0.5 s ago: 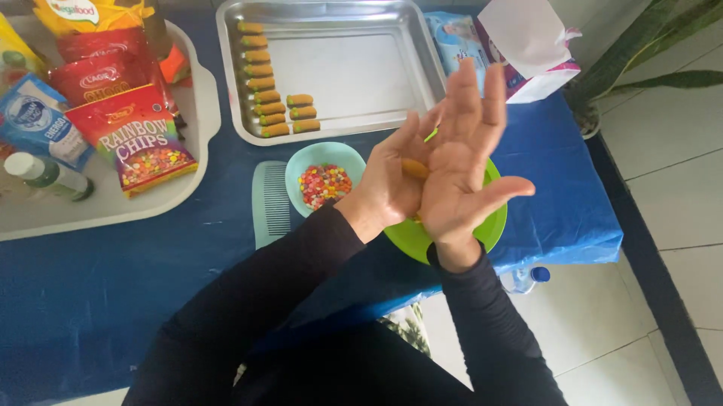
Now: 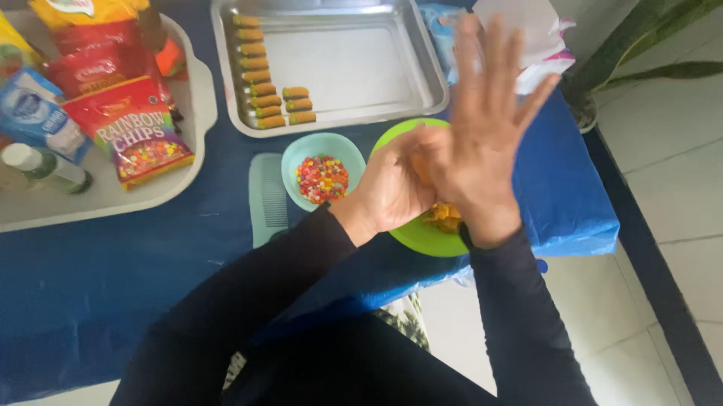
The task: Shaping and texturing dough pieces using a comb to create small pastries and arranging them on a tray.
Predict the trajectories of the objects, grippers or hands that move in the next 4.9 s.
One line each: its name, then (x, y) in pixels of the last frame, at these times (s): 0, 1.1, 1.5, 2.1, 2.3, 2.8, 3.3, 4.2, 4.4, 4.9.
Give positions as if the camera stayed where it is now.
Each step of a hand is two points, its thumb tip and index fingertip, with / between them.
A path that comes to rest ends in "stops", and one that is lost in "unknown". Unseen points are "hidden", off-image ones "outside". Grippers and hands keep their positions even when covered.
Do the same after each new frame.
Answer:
mint green plastic comb: (267, 217) (267, 217) (249, 237) (374, 177) (422, 166) (432, 171) (380, 129) (415, 176) (415, 179) (417, 183)
small orange dough piece: (421, 169) (432, 193) (422, 196) (488, 153) (442, 157) hidden hidden hidden (408, 159) (412, 158)
left hand: (423, 123)/(442, 143) (296, 208)/(255, 146) (272, 216)/(250, 163) (364, 163)/(364, 121) (415, 139)/(421, 124) (419, 151)/(426, 132) (382, 129)/(412, 108) (399, 155)/(410, 125) (396, 153)/(409, 125) (394, 154)/(413, 138)
right hand: (423, 139)/(467, 37) (428, 193)/(448, 197) (412, 196)/(430, 196) (475, 158)/(481, 149) (435, 165)/(446, 154) (449, 121)/(445, 79) (379, 124)/(389, 51) (400, 97)/(401, 79) (407, 97)/(399, 83) (399, 113)/(388, 76)

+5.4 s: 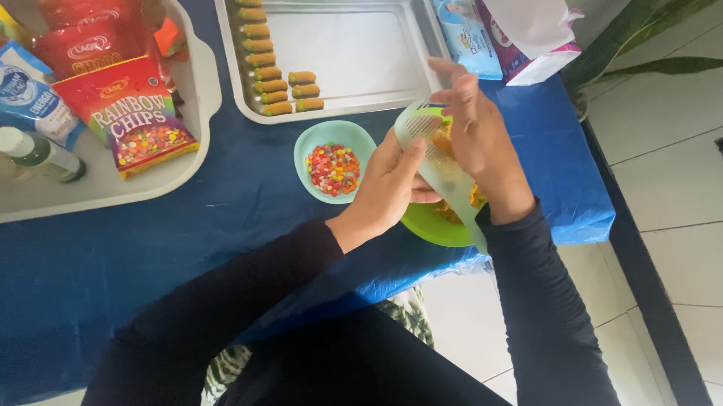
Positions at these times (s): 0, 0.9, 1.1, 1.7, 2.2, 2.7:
mint green plastic comb: (442, 176) (430, 186) (390, 199) (259, 254) stops
small orange dough piece: (443, 143) (442, 149) (435, 156) (403, 170) (279, 176) (257, 187)
left hand: (421, 139)/(432, 126) (413, 148)/(415, 132) (368, 153)/(354, 128) (269, 136)/(248, 93) (235, 108)/(332, 107) (198, 116)/(311, 121)
right hand: (470, 90)/(429, 66) (438, 161)/(443, 148) (440, 168)/(442, 146) (407, 180)/(419, 154) (300, 210)/(299, 164) (260, 202)/(253, 168)

